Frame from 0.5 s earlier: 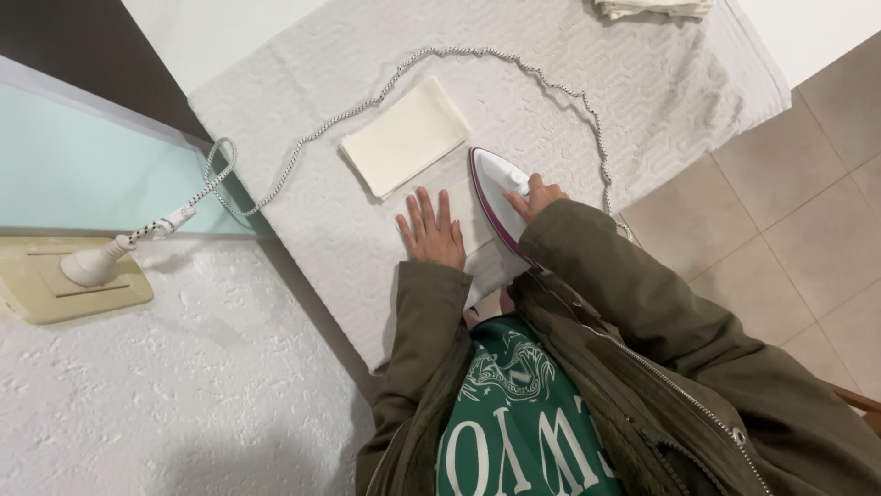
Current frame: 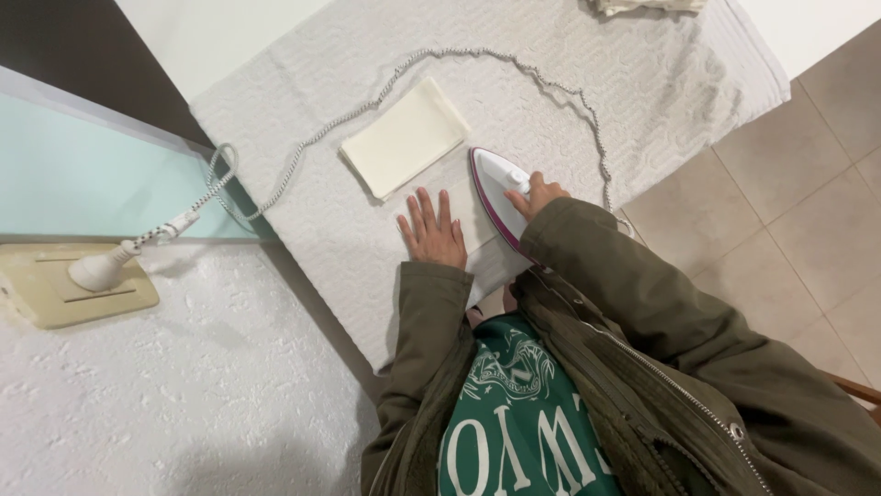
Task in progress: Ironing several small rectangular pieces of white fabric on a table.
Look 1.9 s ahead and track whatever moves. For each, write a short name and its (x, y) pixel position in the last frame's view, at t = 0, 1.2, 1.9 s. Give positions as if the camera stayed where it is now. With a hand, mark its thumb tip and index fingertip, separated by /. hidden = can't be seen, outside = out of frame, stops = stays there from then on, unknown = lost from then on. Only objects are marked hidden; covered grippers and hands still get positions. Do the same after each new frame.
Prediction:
white and purple steam iron: (504, 197) (580, 131) (564, 132)
single white fabric rectangle: (474, 242) (440, 193) (465, 214)
left hand: (457, 225)/(442, 193) (396, 233)/(387, 217) (426, 269)/(422, 249)
right hand: (506, 196)/(534, 191) (488, 160)/(486, 155) (586, 126)/(595, 93)

